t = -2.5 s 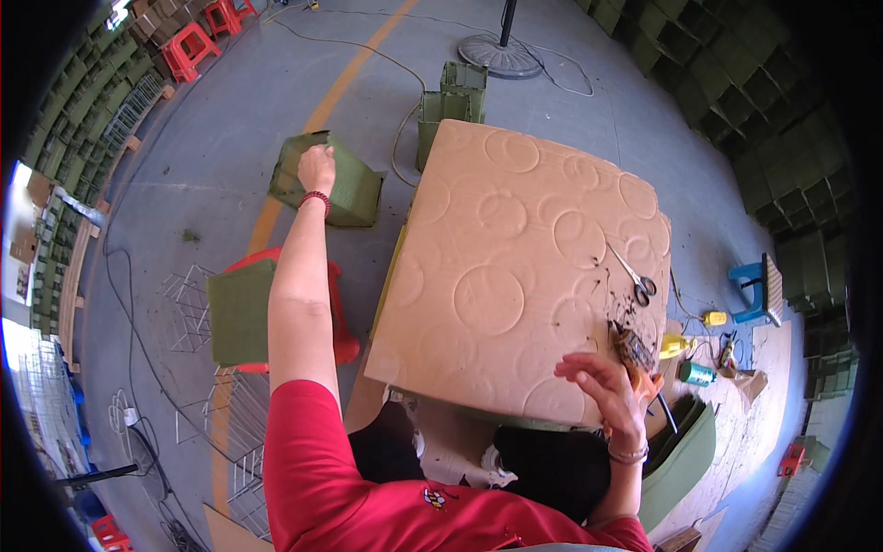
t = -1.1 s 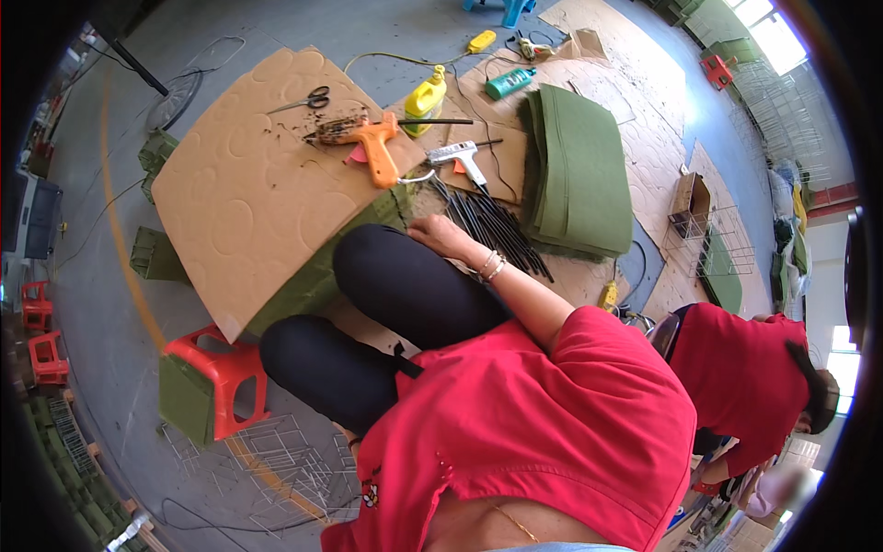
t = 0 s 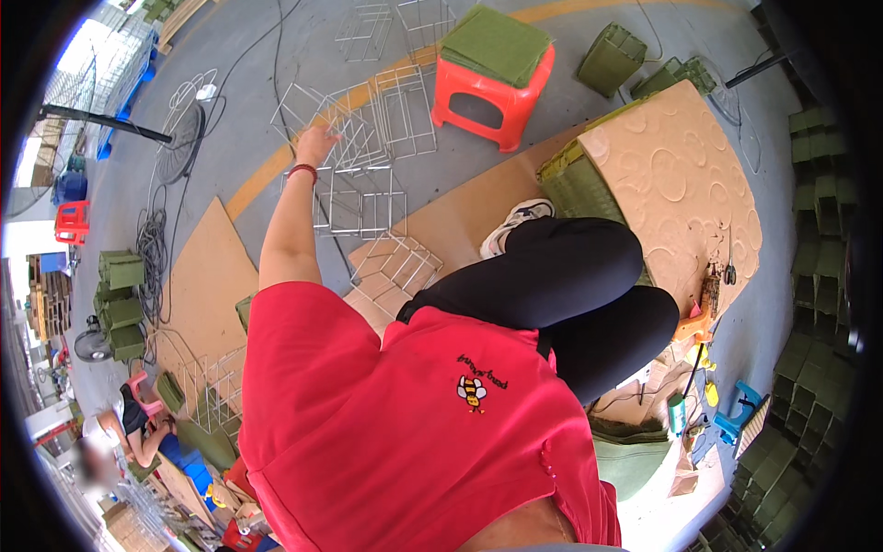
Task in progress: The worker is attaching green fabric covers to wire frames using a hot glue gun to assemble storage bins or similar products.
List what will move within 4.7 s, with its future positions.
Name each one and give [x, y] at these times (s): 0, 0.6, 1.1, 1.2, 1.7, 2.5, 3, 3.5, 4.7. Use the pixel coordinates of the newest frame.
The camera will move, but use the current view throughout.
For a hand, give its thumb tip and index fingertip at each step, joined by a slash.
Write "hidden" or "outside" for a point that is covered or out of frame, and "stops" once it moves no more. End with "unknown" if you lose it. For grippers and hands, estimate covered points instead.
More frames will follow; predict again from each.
metal wire frame: [328, 127] [348, 107] [607, 29] [677, 73] [685, 213] stops
green mesh fabric sheet: [632, 465] [632, 465] [632, 465] [632, 465] [632, 465] [632, 465] [632, 465] [632, 465] [607, 483]
left hand: [337, 137]/[329, 132] [309, 64]/[306, 71] outside [688, 22]/[692, 19] [664, 144]/[672, 136] [643, 131]/[639, 132] [685, 196]/[687, 193] [567, 155]/[560, 149] [625, 148]/[615, 138]
right hand: [554, 365]/[549, 368] [553, 369]/[548, 371] [549, 367]/[545, 366] [546, 371]/[541, 371] [576, 389]/[572, 386] [694, 271]/[708, 273] [621, 343]/[615, 344] [577, 427]/[574, 430] [558, 475]/[561, 473]

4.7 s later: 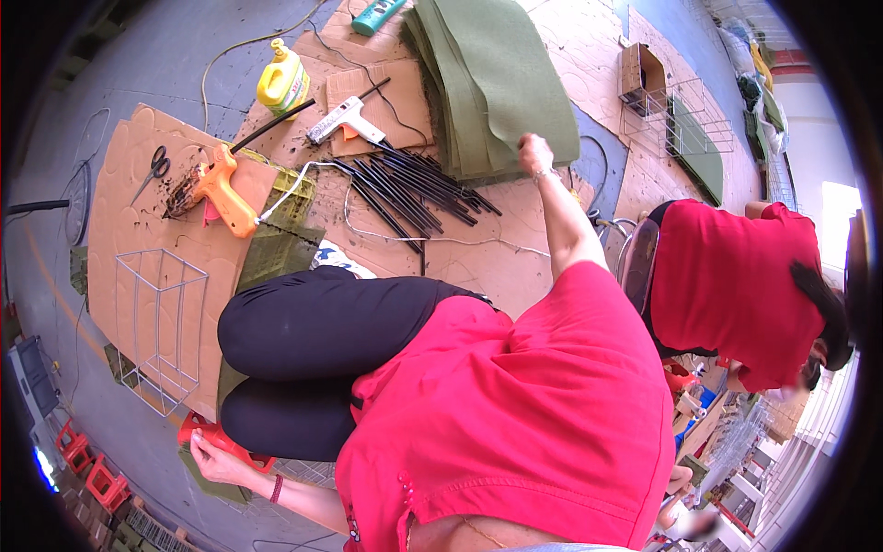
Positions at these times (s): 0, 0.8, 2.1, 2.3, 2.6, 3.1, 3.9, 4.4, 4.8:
green mesh fabric sheet: [508, 77] [498, 62] [514, 59] [512, 46] outside outside [58, 218] [81, 303] [105, 281]
left hand: [193, 434]/[193, 430] [223, 243]/[228, 230] [490, 46]/[500, 57] outside outside unknown
right hand: [527, 137]/[523, 134] [537, 92]/[537, 92] [491, 158]/[510, 135] [491, 158]/[510, 134] [487, 144]/[509, 122] [378, 51]/[434, 17] [46, 166]/[44, 172] [53, 193]/[64, 201] [102, 218]/[122, 227]

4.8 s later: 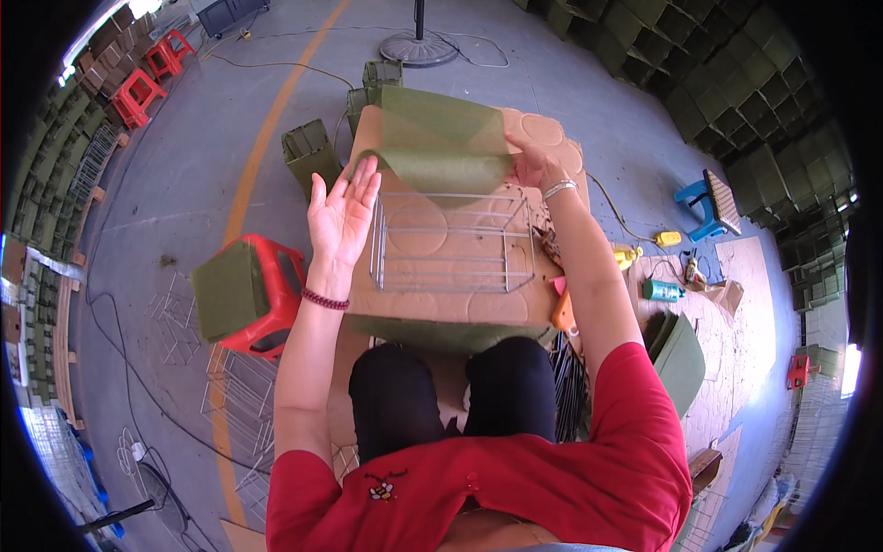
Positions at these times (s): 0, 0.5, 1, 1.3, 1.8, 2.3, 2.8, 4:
green mesh fabric sheet: [439, 142] [440, 157] [452, 176] [452, 183] [432, 156] [442, 148] [444, 147] [459, 166]
left hand: [314, 175]/[358, 162] [349, 217]/[373, 212] [341, 149]/[339, 161] [383, 117]/[379, 126] [388, 103]/[360, 103] [405, 233]/[426, 164] [428, 211]/[418, 168] [412, 200]/[423, 182]
right hand: [501, 136]/[487, 156] [503, 144]/[496, 145] [527, 163]/[536, 181] [503, 154]/[510, 165] [487, 166]/[487, 169] [504, 133]/[494, 131] [499, 140]/[489, 136] [491, 149]/[482, 164]

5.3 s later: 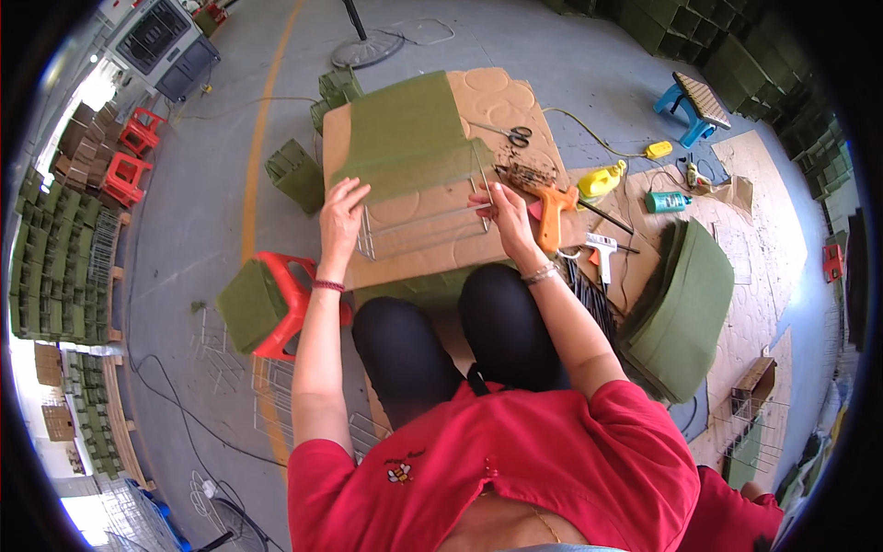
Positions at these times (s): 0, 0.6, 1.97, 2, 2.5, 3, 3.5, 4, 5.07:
metal wire frame: [425, 210] [435, 208] [435, 199] stops
orange hot glue gun: [546, 200] [547, 194] [618, 235] [617, 236] [596, 245] [621, 247] [597, 247] [568, 254] [501, 263]
left hand: [357, 207]/[366, 187] [373, 196]/[372, 183] [368, 176]/[364, 180] [367, 175]/[363, 180] [368, 173]/[362, 179] [368, 173]/[363, 180] [366, 173]/[360, 177] [363, 171]/[357, 173] [371, 185]/[357, 171]
right hand: [495, 181]/[484, 182] [533, 220]/[560, 214] [601, 241]/[601, 216] [598, 243]/[598, 218] [587, 257]/[583, 232] [619, 239]/[619, 224] [575, 250]/[579, 226] [545, 267]/[547, 240] [491, 295]/[481, 268]

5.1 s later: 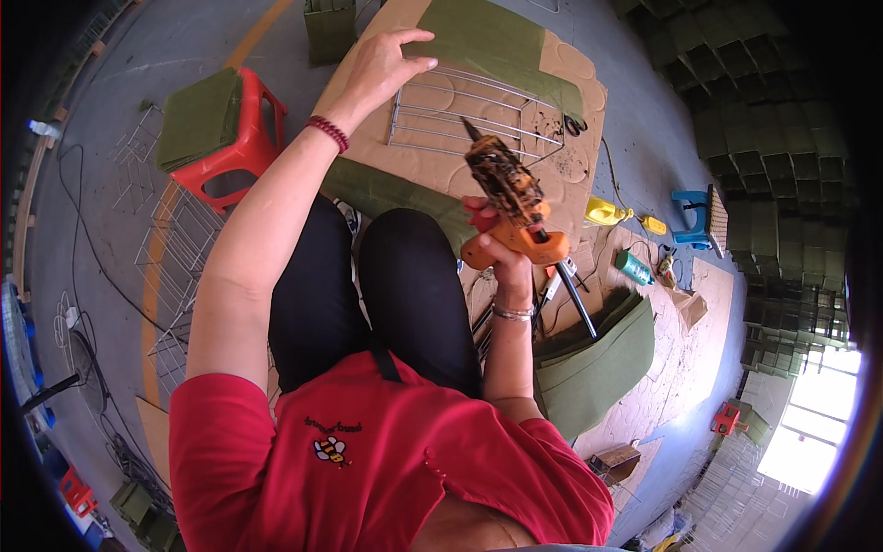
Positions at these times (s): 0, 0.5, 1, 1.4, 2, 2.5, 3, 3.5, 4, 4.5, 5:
orange hot glue gun: [516, 218] [547, 255] [589, 281] [595, 288] [614, 306] [570, 249] [540, 225] [470, 183] [466, 174] stops
left hand: [429, 56]/[423, 35] [420, 153]/[402, 167] [143, 331]/[140, 334] [376, 166]/[401, 120] [109, 275]/[116, 263] [207, 137]/[204, 105] [396, 55]/[413, 47] [405, 56]/[412, 50] stops
right hand: [478, 244]/[483, 210] [511, 274]/[518, 245] [557, 294]/[566, 268] [567, 305]/[573, 275] [589, 317]/[598, 292] [540, 271]/[545, 237] [509, 253]/[513, 220] [451, 218]/[450, 192] [442, 208]/[441, 184] stops

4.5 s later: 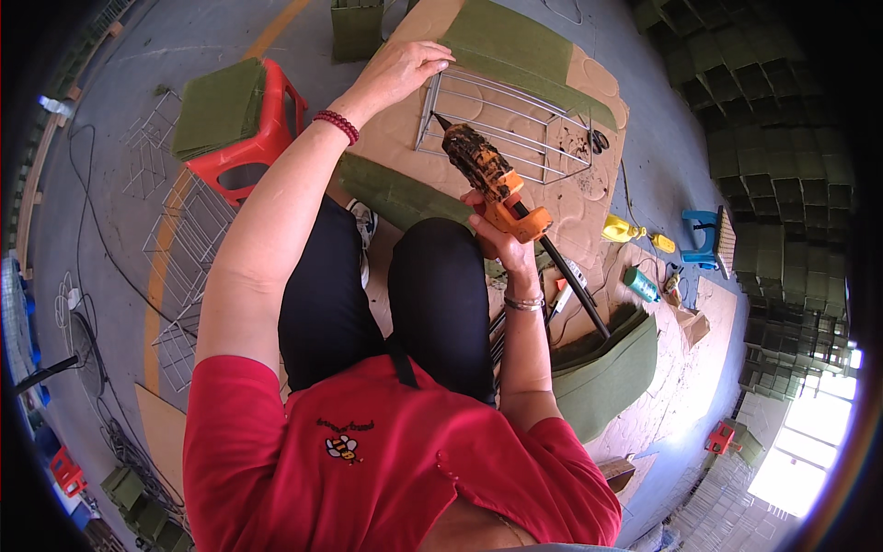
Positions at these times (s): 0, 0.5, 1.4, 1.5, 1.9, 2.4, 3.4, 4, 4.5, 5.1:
orange hot glue gun: [497, 189] [495, 187] [505, 192] [507, 192] [512, 197] [519, 200] [517, 198] [500, 189] [490, 184] [491, 186]
right hand: [472, 220]/[472, 197] [469, 219]/[471, 197] [477, 221]/[479, 202] [478, 221]/[481, 202] [483, 224]/[487, 204] [488, 226]/[492, 209] [487, 224]/[492, 208] [473, 219]/[477, 203] [469, 218]/[471, 201] [466, 218]/[470, 204]

